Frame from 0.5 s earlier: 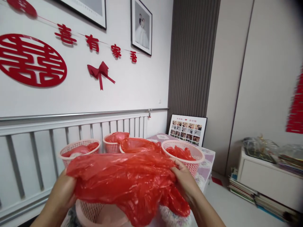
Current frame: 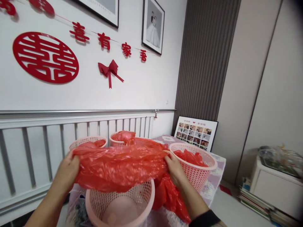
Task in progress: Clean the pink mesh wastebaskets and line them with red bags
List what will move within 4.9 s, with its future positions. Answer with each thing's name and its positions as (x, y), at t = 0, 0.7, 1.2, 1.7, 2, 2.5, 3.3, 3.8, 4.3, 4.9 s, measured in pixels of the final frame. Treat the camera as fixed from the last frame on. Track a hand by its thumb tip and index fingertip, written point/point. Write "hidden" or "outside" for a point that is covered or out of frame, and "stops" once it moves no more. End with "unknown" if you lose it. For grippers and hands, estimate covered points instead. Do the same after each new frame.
red plastic bag: (121, 166) (115, 188) (118, 189) (122, 186) (124, 185) (124, 185) (124, 179) (123, 183) (122, 186) (119, 193)
left hand: (82, 158)/(86, 148) (90, 171)/(95, 163) (109, 163)/(108, 165) unknown
right hand: (162, 155)/(161, 151) (132, 185)/(128, 180) (136, 187)/(134, 189) (139, 222)/(140, 215) (140, 161)/(138, 154) (142, 162)/(142, 162) (145, 152)/(144, 158) unknown

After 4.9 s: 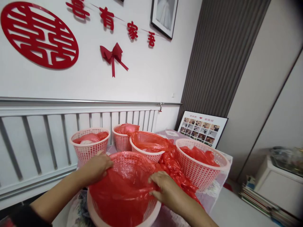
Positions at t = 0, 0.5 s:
left hand: (104, 170)/(109, 172) (78, 207)/(83, 202)
right hand: (152, 193)/(149, 186) (160, 208)/(166, 216)

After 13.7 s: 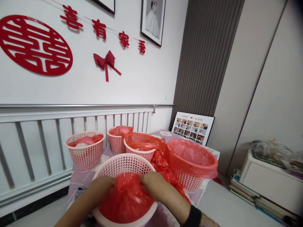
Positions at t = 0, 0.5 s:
red plastic bag: (126, 197) (122, 178)
right hand: (145, 185)/(143, 186) (159, 147)/(159, 152)

